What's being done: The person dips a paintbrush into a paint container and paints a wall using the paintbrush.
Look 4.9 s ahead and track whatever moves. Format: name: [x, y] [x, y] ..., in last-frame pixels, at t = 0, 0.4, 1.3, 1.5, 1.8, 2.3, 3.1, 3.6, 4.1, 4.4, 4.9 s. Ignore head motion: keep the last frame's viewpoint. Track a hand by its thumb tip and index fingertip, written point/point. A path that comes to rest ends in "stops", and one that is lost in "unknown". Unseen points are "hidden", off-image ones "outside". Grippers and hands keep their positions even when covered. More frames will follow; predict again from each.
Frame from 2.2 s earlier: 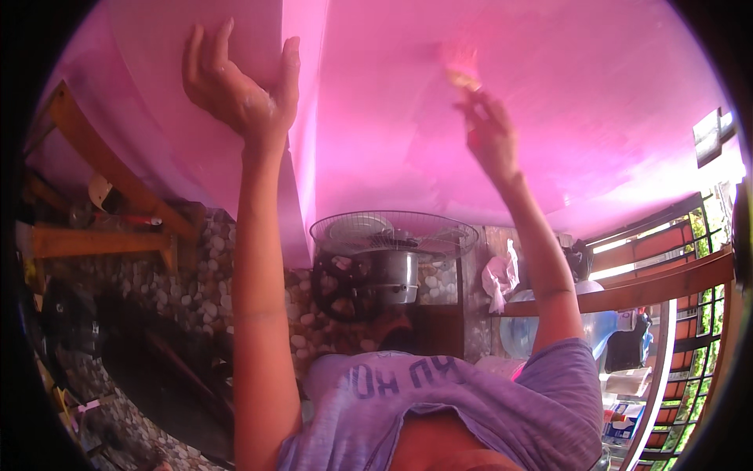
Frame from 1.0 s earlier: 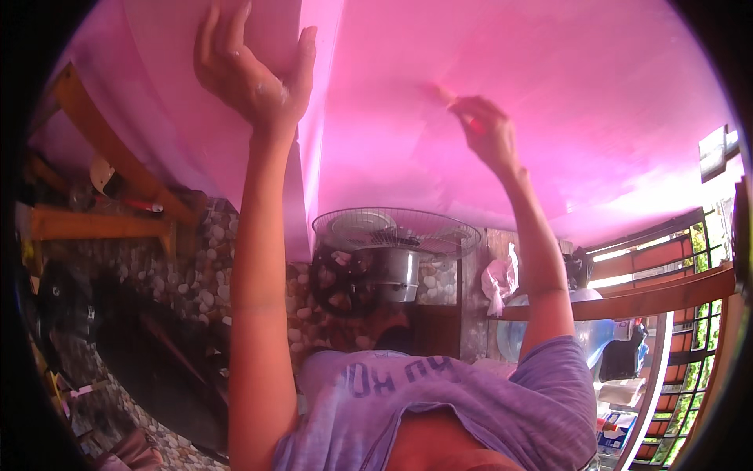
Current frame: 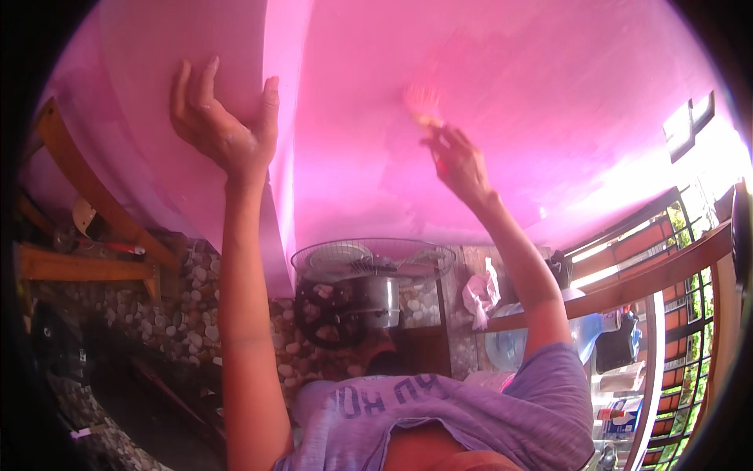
paintbrush with red-tipped handle: [428, 121] [496, 17] [467, 90] [534, 25] [484, 94] [480, 79] [520, 35] [526, 30] [530, 48] [570, 19] outside
right hand: [441, 143]/[428, 137] [501, 50]/[492, 41] [484, 93]/[479, 87] [536, 55]/[529, 46] [507, 107]/[501, 99] [496, 99]/[489, 95] [528, 60]/[525, 51] [534, 52]/[528, 43] [546, 58]/[542, 50] [568, 45]/[566, 37] [605, 10]/[605, 3]

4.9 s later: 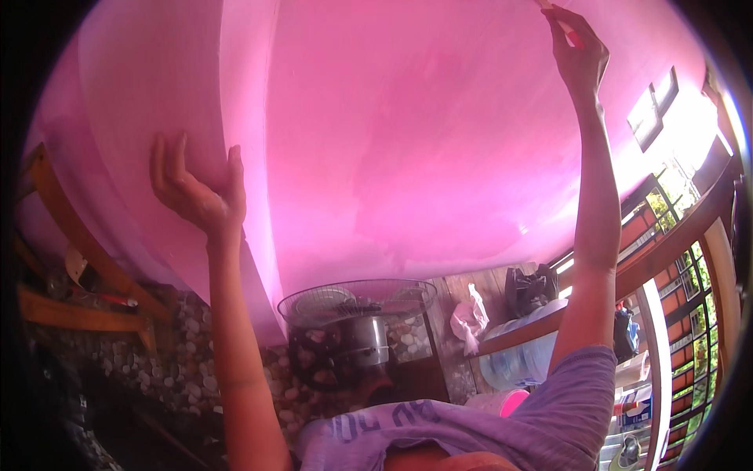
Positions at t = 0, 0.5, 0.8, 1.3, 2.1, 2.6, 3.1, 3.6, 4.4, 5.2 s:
paintbrush with red-tipped handle: [546, 6] [513, 35] [490, 64] [529, 8] outside outside outside outside [539, 48] [438, 170]
right hand: [544, 20]/[543, 12] [531, 38]/[528, 32] [501, 83]/[498, 78] [532, 31]/[529, 25] [539, 15]/[535, 10] outside outside outside [539, 78]/[533, 67] [446, 183]/[439, 181]

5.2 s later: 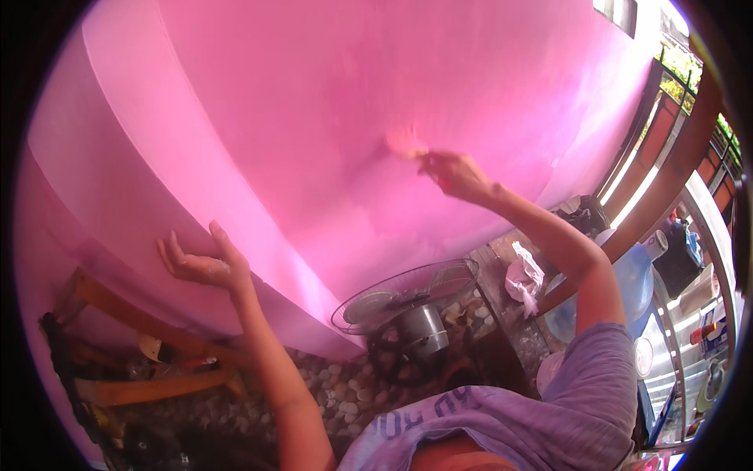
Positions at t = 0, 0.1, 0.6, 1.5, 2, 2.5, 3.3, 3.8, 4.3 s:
paintbrush with red-tipped handle: [415, 152] [412, 165] outside [489, 60] outside [499, 32] [493, 31] outside outside
right hand: [428, 161]/[421, 161] [430, 168]/[422, 168] [511, 3]/outside [504, 70]/[500, 64] outside [515, 34]/[508, 29] [507, 53]/[503, 47] outside outside

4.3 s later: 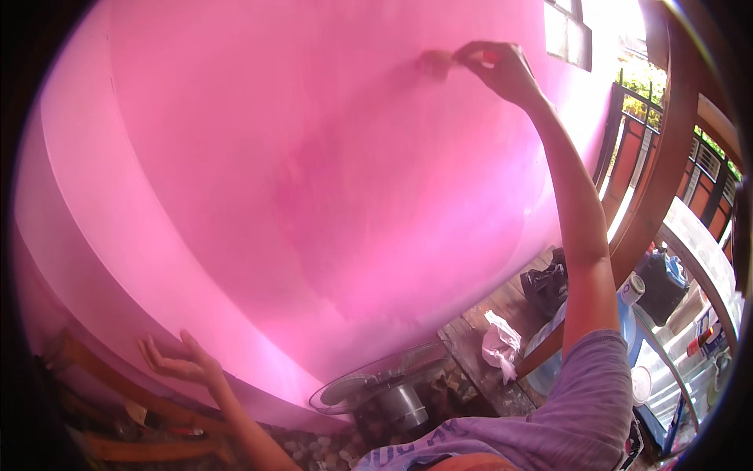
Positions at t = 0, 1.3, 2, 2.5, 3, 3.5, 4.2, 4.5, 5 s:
paintbrush with red-tipped handle: [447, 62] [433, 92] [439, 163] [509, 421] [565, 424] [613, 414] [616, 423] [609, 431] [608, 425]
left hand: [176, 332]/[147, 338] [176, 330]/[145, 337] [178, 326]/[146, 332] [220, 372]/[189, 377] outside [472, 468]/[467, 464] [525, 454]/[513, 435] [534, 450]/[526, 426] [545, 456]/[532, 432]
right hand: [460, 68]/[456, 64] [450, 97]/[446, 91] [460, 180]/[454, 173] [518, 426]/[518, 421] [570, 429]/[572, 425] [618, 418]/[619, 414] [622, 432]/[622, 427] [616, 440]/[617, 435] [617, 432]/[617, 427]

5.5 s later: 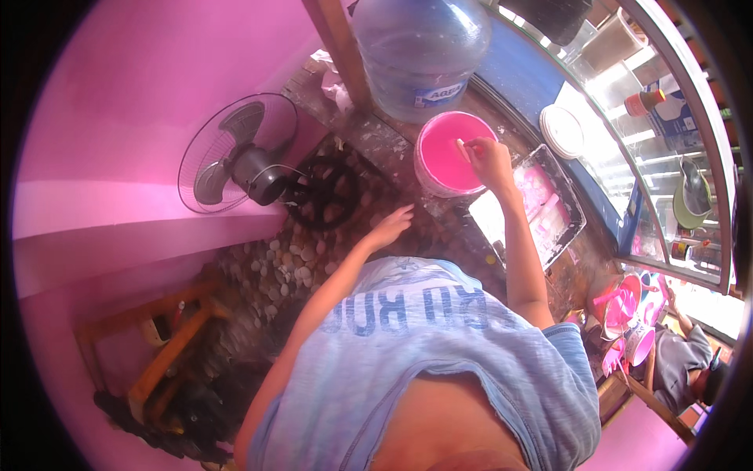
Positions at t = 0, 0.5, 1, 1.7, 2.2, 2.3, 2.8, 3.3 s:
paintbrush with red-tipped handle: [464, 151] [468, 154] [457, 155] [482, 150] [496, 159] [495, 155] [502, 135] [345, 56]
left hand: [409, 223]/[413, 204] [323, 303]/[323, 302] [341, 285]/[343, 285] [341, 274]/[339, 281] [337, 272]/[340, 279] [332, 274]/[336, 281] [226, 278]/[232, 284] [65, 309]/[60, 322]
right hand: [468, 148]/[468, 143] [479, 159]/[478, 151] [457, 154]/[457, 149] [507, 142]/[501, 145] [531, 159]/[520, 161] [525, 156]/[515, 159] [527, 138]/[518, 136] [386, 56]/[375, 56]

